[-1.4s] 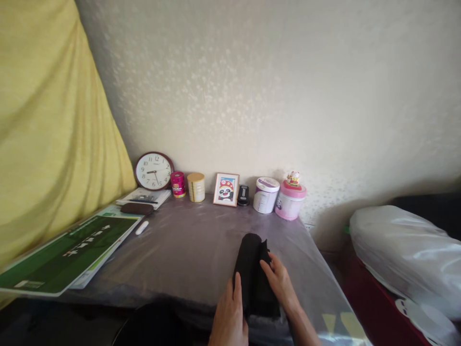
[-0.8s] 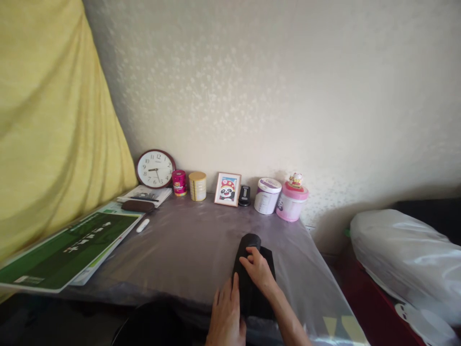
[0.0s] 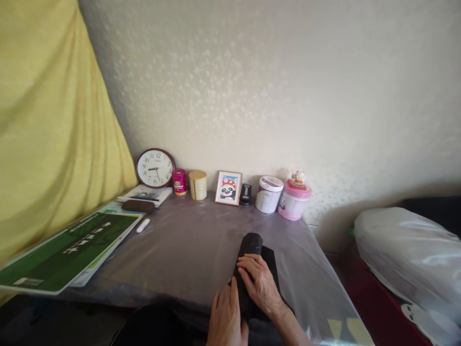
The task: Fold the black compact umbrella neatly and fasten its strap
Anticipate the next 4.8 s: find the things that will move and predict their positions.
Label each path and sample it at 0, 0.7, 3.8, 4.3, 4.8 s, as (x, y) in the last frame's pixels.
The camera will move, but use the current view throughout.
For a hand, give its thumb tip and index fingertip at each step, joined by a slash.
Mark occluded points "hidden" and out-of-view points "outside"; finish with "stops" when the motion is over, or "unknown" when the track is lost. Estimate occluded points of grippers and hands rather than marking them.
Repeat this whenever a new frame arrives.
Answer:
black compact umbrella: (250, 274) (250, 276) (265, 276) (265, 287) (264, 292)
right hand: (243, 268)/(236, 266) (280, 245)/(275, 245) (272, 258)/(269, 252) unknown

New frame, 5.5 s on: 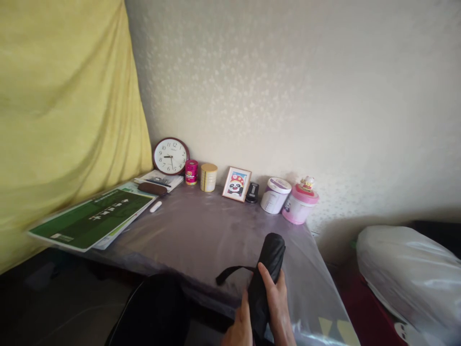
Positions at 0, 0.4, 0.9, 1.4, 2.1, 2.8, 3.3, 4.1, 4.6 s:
black compact umbrella: (264, 283) (263, 285) (264, 284) (264, 284) (256, 270) stops
left hand: (262, 337)/(247, 294) outside/(255, 293) (258, 345)/(250, 289) (248, 340)/(247, 284) (241, 299)/(248, 264) (245, 299)/(252, 274) (238, 304)/(244, 272) (221, 313)/(241, 273) (227, 308)/(239, 272)

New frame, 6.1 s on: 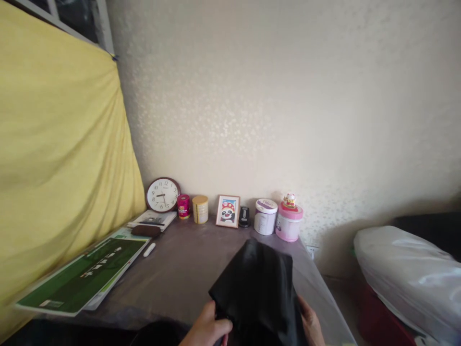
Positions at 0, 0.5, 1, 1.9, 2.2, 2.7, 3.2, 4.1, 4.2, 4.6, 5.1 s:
black compact umbrella: (256, 293) (252, 288) (250, 284) (260, 294) (261, 294) (259, 297) (260, 295) (259, 294) (260, 295) (264, 299) (258, 295)

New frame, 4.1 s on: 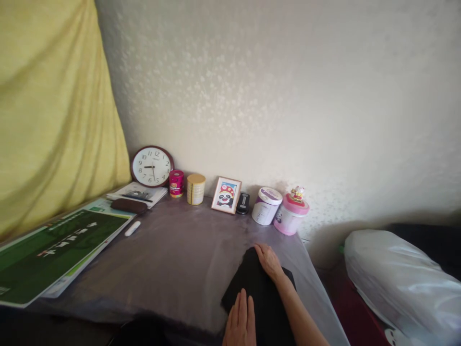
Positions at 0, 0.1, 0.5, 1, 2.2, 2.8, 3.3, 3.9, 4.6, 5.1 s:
left hand: (238, 322)/(250, 298) (238, 323)/(250, 298) (237, 336)/(250, 297) (238, 344)/(248, 297) (248, 324)/(250, 319) (250, 338)/(250, 301) (255, 338)/(251, 302) outside/(248, 295) outside/(246, 297) outside/(242, 301)
right hand: (259, 246)/(254, 245) (272, 249)/(269, 247) (292, 293)/(293, 292) (266, 271)/(263, 267) (240, 273)/(235, 281) (243, 284)/(236, 283) (252, 247)/(247, 248) (292, 284)/(287, 288) (260, 257)/(257, 257) (246, 258)/(248, 254)

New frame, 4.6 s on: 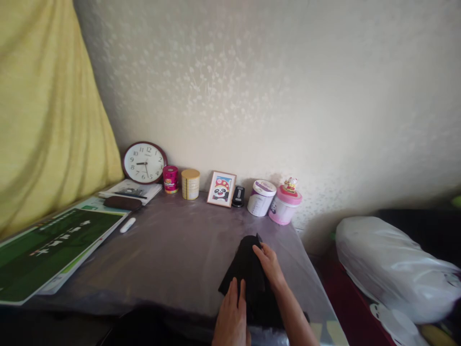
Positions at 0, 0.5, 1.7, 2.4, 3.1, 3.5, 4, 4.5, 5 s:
left hand: (238, 334)/(242, 282) (238, 329)/(239, 287) (244, 317)/(243, 280) (233, 335)/(240, 278) (232, 323)/(235, 273) (232, 322)/(234, 273) (233, 328)/(239, 276) (233, 334)/(237, 278) (231, 329)/(232, 288)
right hand: (254, 245)/(252, 245) (242, 247)/(243, 244) (241, 268)/(233, 266) (270, 253)/(265, 249) (278, 266)/(275, 265) (275, 255)/(274, 265) (276, 254)/(275, 266) (254, 236)/(253, 237) (242, 241)/(243, 239)

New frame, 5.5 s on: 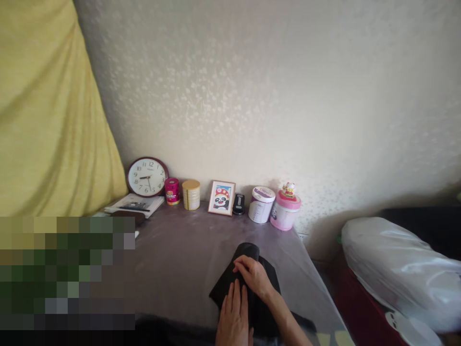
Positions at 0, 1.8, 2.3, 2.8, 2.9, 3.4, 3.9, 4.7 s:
black compact umbrella: (248, 284) (263, 282) (251, 283) (256, 285) (257, 285) (256, 288) (253, 287) (251, 286)
left hand: (244, 333)/(245, 288) (227, 309)/(233, 273) (232, 322)/(235, 281) (237, 334)/(231, 281) (237, 335)/(231, 281) (239, 339)/(235, 282) (240, 341)/(235, 284) (247, 330)/(249, 293)

